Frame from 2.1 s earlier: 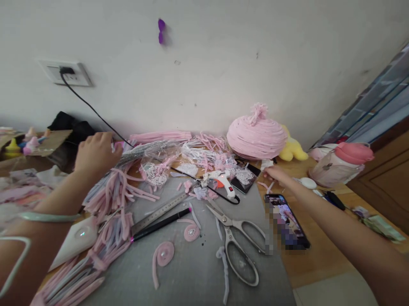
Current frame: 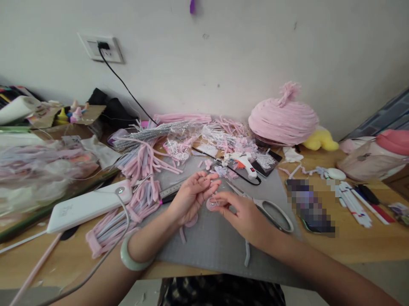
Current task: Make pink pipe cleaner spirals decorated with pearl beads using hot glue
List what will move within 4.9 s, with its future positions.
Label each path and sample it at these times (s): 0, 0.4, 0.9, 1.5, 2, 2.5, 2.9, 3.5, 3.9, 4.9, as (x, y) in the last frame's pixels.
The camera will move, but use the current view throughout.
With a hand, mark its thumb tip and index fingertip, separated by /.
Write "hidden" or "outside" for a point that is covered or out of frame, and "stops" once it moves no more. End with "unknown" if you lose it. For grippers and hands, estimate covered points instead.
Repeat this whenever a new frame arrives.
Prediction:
white hot glue gun: (243, 162) (243, 162) (243, 162) (243, 162) (243, 162) (243, 162) (243, 162) (243, 162) (243, 162) (251, 134)
thin white wire: hidden (216, 194) (210, 188) (201, 174) (189, 164) (189, 165) (188, 166) (187, 164) (186, 164) (194, 167)
left hand: (211, 182)/(207, 176) (195, 167)/(203, 169) (241, 209)/(240, 223) (221, 183)/(221, 187) (208, 176)/(208, 179) (208, 176)/(209, 179) (208, 175)/(209, 178) (207, 174)/(208, 177) (206, 173)/(207, 177) (193, 167)/(192, 172)
right hand: (215, 209)/(210, 200) (235, 223)/(230, 227) (245, 206)/(245, 215) (246, 163)/(245, 167) (211, 138)/(210, 138) (207, 146)/(208, 145) (204, 146)/(205, 146) (209, 128)/(208, 130) (214, 123)/(215, 129) (247, 140)/(257, 149)

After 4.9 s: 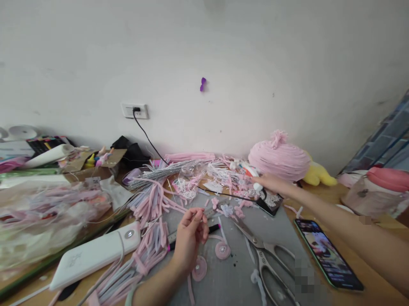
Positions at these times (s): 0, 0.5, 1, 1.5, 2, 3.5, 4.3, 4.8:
white hot glue gun: (251, 173) (197, 171) (151, 170) (155, 170) stops
thin white wire: (204, 208) (167, 227) (167, 217) (204, 213) (217, 232) (220, 235) (221, 239) (222, 241)
left hand: (204, 209)/(202, 214) (196, 217)/(199, 219) (192, 207)/(195, 211) (221, 221)/(221, 227) (235, 238)/(231, 249) (234, 242)/(234, 253) (234, 245)/(234, 257) (236, 248)/(234, 261)

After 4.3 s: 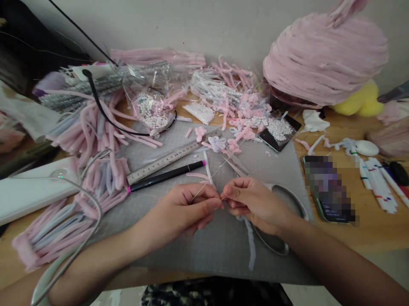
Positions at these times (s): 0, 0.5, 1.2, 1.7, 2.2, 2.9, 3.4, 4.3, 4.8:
thin white wire: (203, 189) (205, 190) (201, 185) (190, 165) (188, 158) (196, 172) (201, 181) stops
left hand: (224, 200)/(220, 213) (225, 202)/(220, 213) (223, 198)/(221, 201) (211, 187)/(212, 188) (212, 188)/(212, 180) (218, 188)/(215, 192) (219, 193)/(218, 199) stops
right hand: (222, 192)/(228, 200) (217, 197)/(226, 201) (229, 177)/(221, 178) (226, 182)/(223, 176) (225, 181)/(218, 176) (225, 182)/(221, 179) (224, 181)/(218, 181) (224, 184)/(217, 184) (224, 184)/(216, 185)

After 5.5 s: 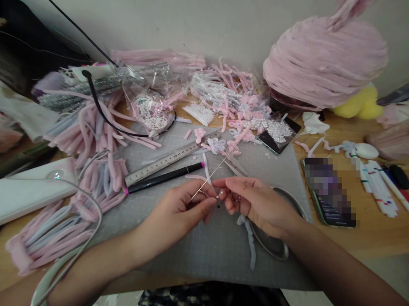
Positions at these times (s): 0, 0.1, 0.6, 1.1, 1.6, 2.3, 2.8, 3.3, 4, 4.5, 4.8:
left hand: (218, 199)/(216, 202) (218, 198)/(218, 197) (215, 195)/(221, 188) (218, 197)/(219, 200) (219, 198)/(217, 203) (219, 198)/(217, 203) (217, 195)/(219, 184) (217, 198)/(223, 189) (219, 201)/(219, 202) stops
right hand: (224, 181)/(216, 186) (227, 184)/(217, 180) (224, 179)/(226, 188) (223, 184)/(217, 187) (223, 185)/(217, 187) (222, 186)/(216, 187) (228, 190)/(220, 176) (228, 176)/(226, 183) (224, 185)/(218, 186) stops

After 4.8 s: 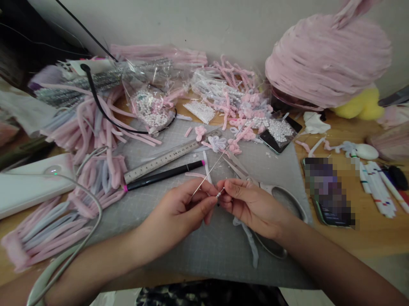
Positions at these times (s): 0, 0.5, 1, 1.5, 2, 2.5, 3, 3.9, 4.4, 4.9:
left hand: (219, 198)/(218, 201) (219, 198)/(217, 201) (219, 198)/(217, 201) (219, 198)/(218, 202) (220, 198)/(218, 202) (212, 195)/(220, 185) (213, 196)/(217, 190) (216, 197)/(214, 219) (217, 198)/(216, 218) (214, 195)/(219, 189)
right hand: (224, 185)/(217, 186) (225, 185)/(218, 185) (225, 184)/(218, 185) (224, 184)/(218, 185) (218, 196)/(217, 189) (227, 182)/(223, 174) (222, 189)/(213, 183) (218, 183)/(211, 189) (219, 184)/(214, 188) (224, 186)/(219, 175)

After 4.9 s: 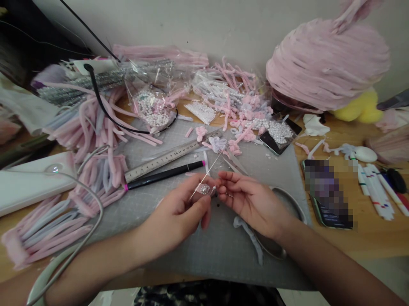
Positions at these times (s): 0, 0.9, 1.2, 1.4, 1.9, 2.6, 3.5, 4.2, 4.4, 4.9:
thin white wire: (201, 182) (204, 183) (206, 187) (208, 186) (207, 187) (209, 190) (212, 190) (209, 186) stops
left hand: (214, 195)/(219, 189) (215, 195)/(219, 206) (217, 198)/(219, 213) (218, 199)/(218, 216) (217, 200)/(217, 216) (217, 200)/(219, 214) (218, 201)/(223, 197) (217, 200)/(214, 215) (216, 198)/(212, 220) (215, 200)/(212, 222)
right hand: (225, 186)/(219, 175) (225, 175)/(224, 180) (224, 181)/(219, 187) (222, 183)/(217, 187) (221, 186)/(217, 190) (217, 189)/(213, 189) (228, 178)/(223, 188) (223, 190)/(223, 182) stops

